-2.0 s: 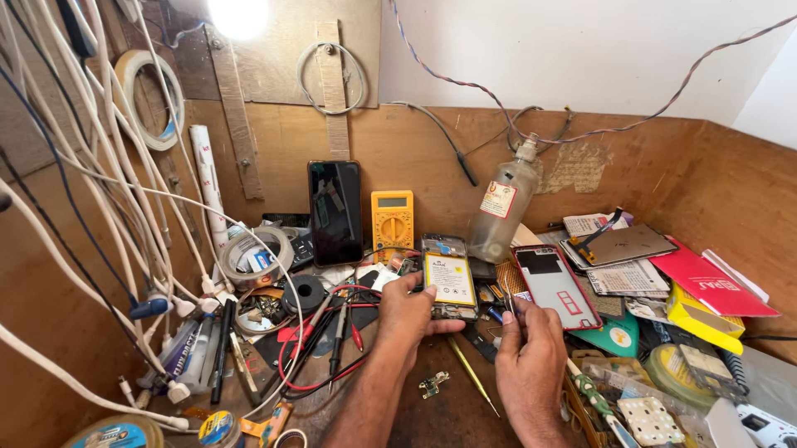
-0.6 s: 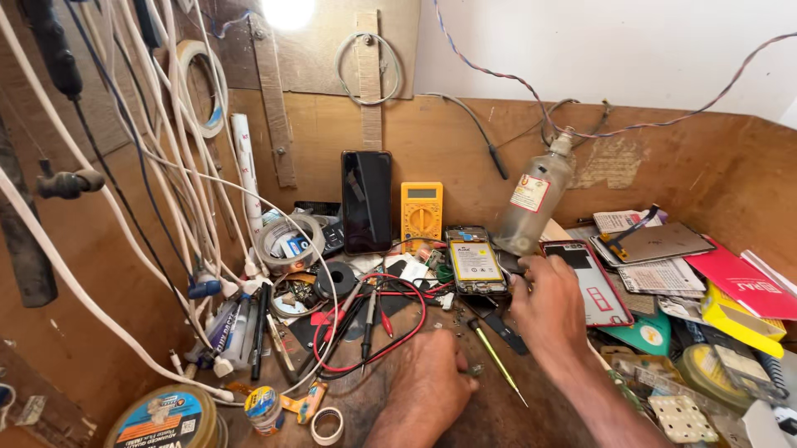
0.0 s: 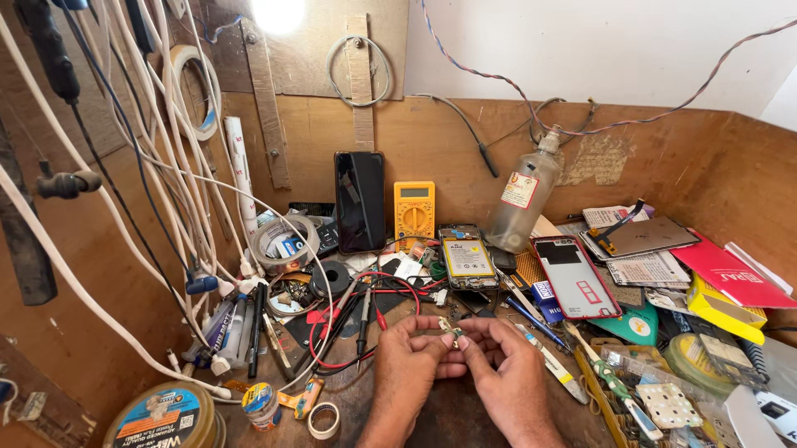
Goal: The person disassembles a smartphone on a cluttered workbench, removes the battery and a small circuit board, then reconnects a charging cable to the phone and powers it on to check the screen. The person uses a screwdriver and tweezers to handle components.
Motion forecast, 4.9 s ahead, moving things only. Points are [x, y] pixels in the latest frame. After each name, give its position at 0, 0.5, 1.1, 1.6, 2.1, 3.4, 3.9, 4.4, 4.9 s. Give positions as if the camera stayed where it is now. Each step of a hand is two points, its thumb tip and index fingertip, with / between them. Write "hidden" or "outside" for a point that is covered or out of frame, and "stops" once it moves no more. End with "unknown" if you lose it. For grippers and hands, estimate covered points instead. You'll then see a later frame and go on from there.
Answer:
left hand: [447, 335]/[443, 324] [439, 325]/[445, 327] [426, 321]/[432, 324] [426, 324]/[435, 320] [431, 327]/[439, 318] [425, 323]/[430, 313] stops

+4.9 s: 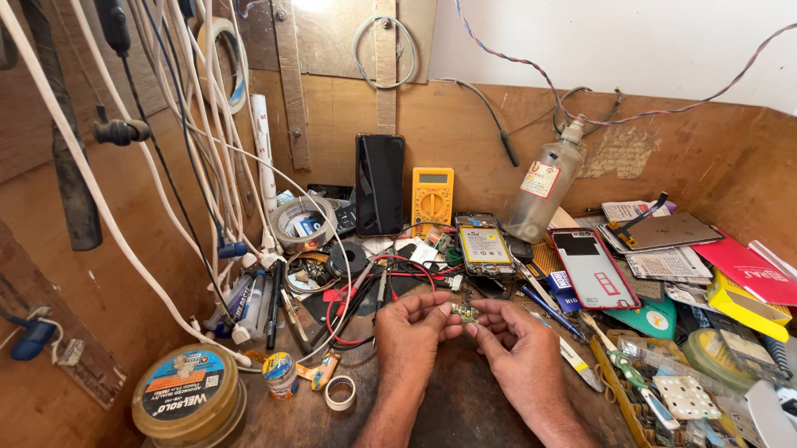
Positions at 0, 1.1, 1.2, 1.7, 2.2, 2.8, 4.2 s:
left hand: [447, 304]/[450, 296] [448, 302]/[454, 295] [448, 301]/[454, 295] [454, 303]/[459, 309] [458, 306]/[460, 309] [461, 310]/[460, 314] [454, 315]/[464, 308]
right hand: [471, 329]/[472, 306] [476, 321]/[474, 303] [478, 319]/[475, 304] stops

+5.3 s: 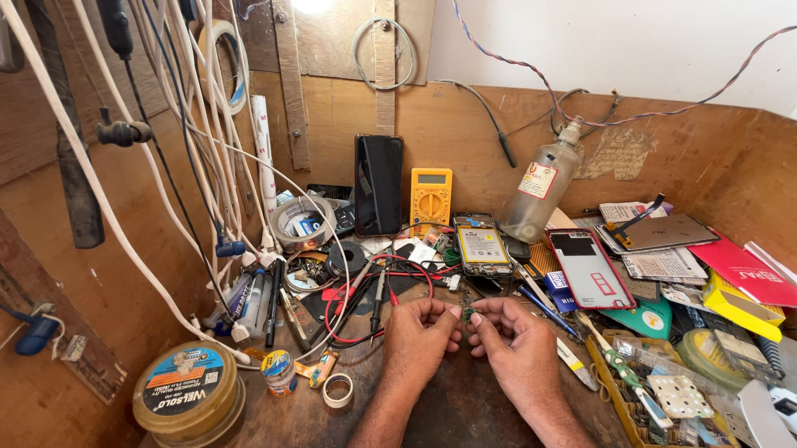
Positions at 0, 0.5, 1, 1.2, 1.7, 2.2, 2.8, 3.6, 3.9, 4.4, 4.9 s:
small green circuit board: [468, 312] [469, 311] [465, 314] [463, 313] [464, 316] [442, 303] [450, 333] stops
black smartphone: [379, 184] [379, 184] [379, 184] [379, 184] [379, 184] [379, 184] [379, 184] [379, 184] [379, 184] [389, 173] [412, 221]
left hand: [457, 308]/[456, 314] [455, 307]/[455, 311] [448, 308]/[457, 310] [447, 310]/[457, 310] [452, 311]/[456, 311] [426, 303]/[429, 305] [446, 328]/[443, 328] [424, 289]/[419, 275] [397, 206]/[362, 176] [414, 205]/[354, 165] [448, 234]/[384, 229]
right hand: [474, 319]/[472, 310] [482, 318]/[474, 304] [478, 321]/[473, 305] [476, 324]/[475, 301] [478, 325]/[473, 305] [478, 332]/[474, 312] [515, 312]/[519, 301] [460, 299]/[461, 286] [459, 282]/[462, 270] [460, 284]/[463, 272] [483, 283]/[461, 265]

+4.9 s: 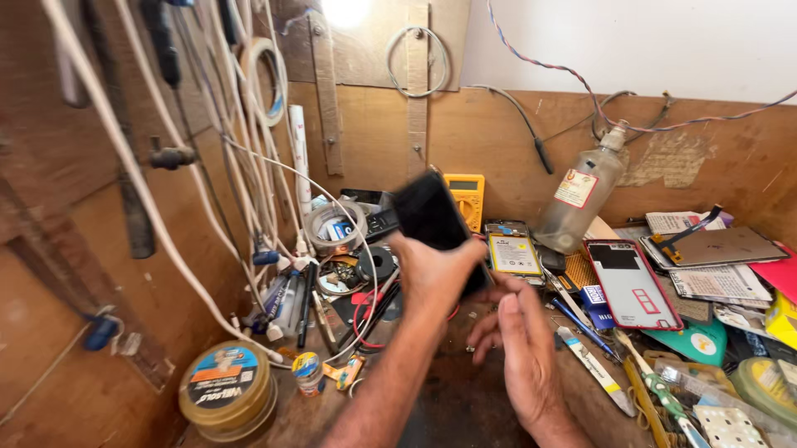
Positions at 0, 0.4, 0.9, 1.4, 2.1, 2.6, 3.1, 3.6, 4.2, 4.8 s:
black smartphone: [438, 230] [465, 274] [462, 274] [457, 282] [463, 279] [471, 282] [377, 235] [360, 254] [386, 300] [396, 303]
left hand: [477, 244]/[411, 236] [433, 266]/[446, 257] [430, 269]/[439, 247] [428, 274]/[436, 253] [433, 269]/[447, 250] [417, 273]/[468, 257] [315, 212]/[402, 196] [310, 231]/[382, 213] [341, 262]/[408, 259] [357, 270]/[421, 268]
right hand: [512, 301]/[489, 279] [497, 300]/[482, 282] [473, 311]/[478, 285] [468, 316]/[479, 287] [494, 296]/[488, 291] [459, 318]/[504, 283] [469, 387]/[476, 369] outside [454, 365]/[451, 362] [452, 366]/[446, 375]

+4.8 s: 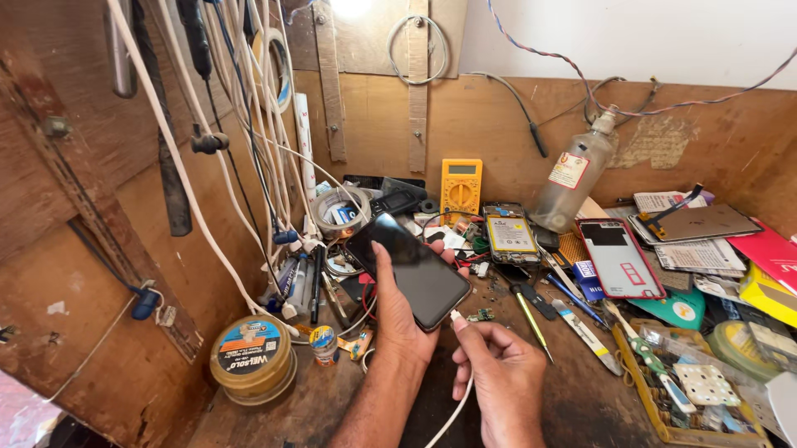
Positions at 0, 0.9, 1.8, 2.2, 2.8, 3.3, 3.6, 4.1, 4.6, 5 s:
black smartphone: [410, 271] [447, 283] [446, 287] [445, 286] [439, 280] [431, 233] [440, 238] [455, 243] [401, 191] [408, 175]
white charging cable: [463, 401] [488, 382] [486, 388] [487, 419] [478, 378] [451, 345] [457, 345] [462, 355] stops
left hand: [372, 245]/[429, 242] [398, 261]/[472, 257] [402, 261]/[475, 262] [400, 259]/[470, 259] [393, 257]/[461, 254] [384, 213]/[457, 221] [393, 215]/[462, 224] [408, 220]/[473, 226] [359, 173]/[386, 179] [371, 162]/[389, 166]
right hand: [461, 326]/[456, 335] [528, 315]/[527, 312] [502, 332]/[500, 316] [488, 336]/[481, 329] [548, 326]/[536, 320] [522, 326]/[508, 329] [474, 312]/[466, 323] [467, 316]/[462, 327] [468, 322]/[473, 334] [469, 327]/[476, 338]

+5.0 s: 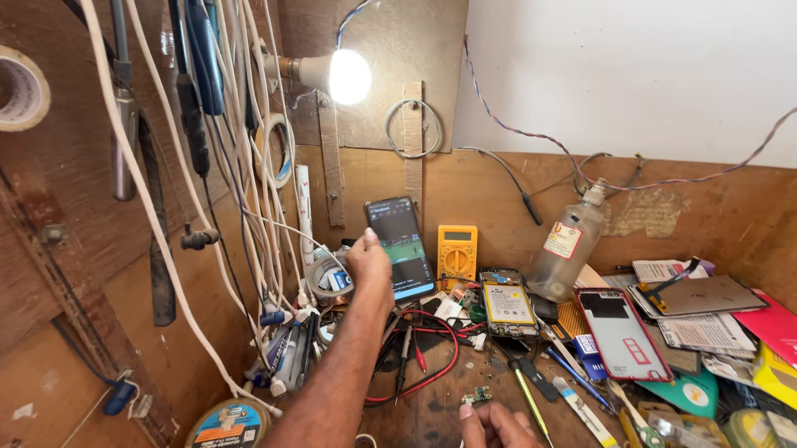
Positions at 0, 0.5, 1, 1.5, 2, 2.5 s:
black smartphone: [400, 248] [413, 238] [415, 237] [408, 266] stops
white charging cable: [462, 444] outside outside outside outside outside
left hand: [367, 230]/[385, 233] [387, 223]/[396, 225] [393, 225]/[399, 227] [419, 274]/[414, 264] outside outside
right hand: [466, 405]/[473, 418] [461, 409]/[470, 419] [461, 400]/[467, 411] [472, 407]/[478, 429] [446, 422]/[439, 443] [429, 422]/[427, 425]

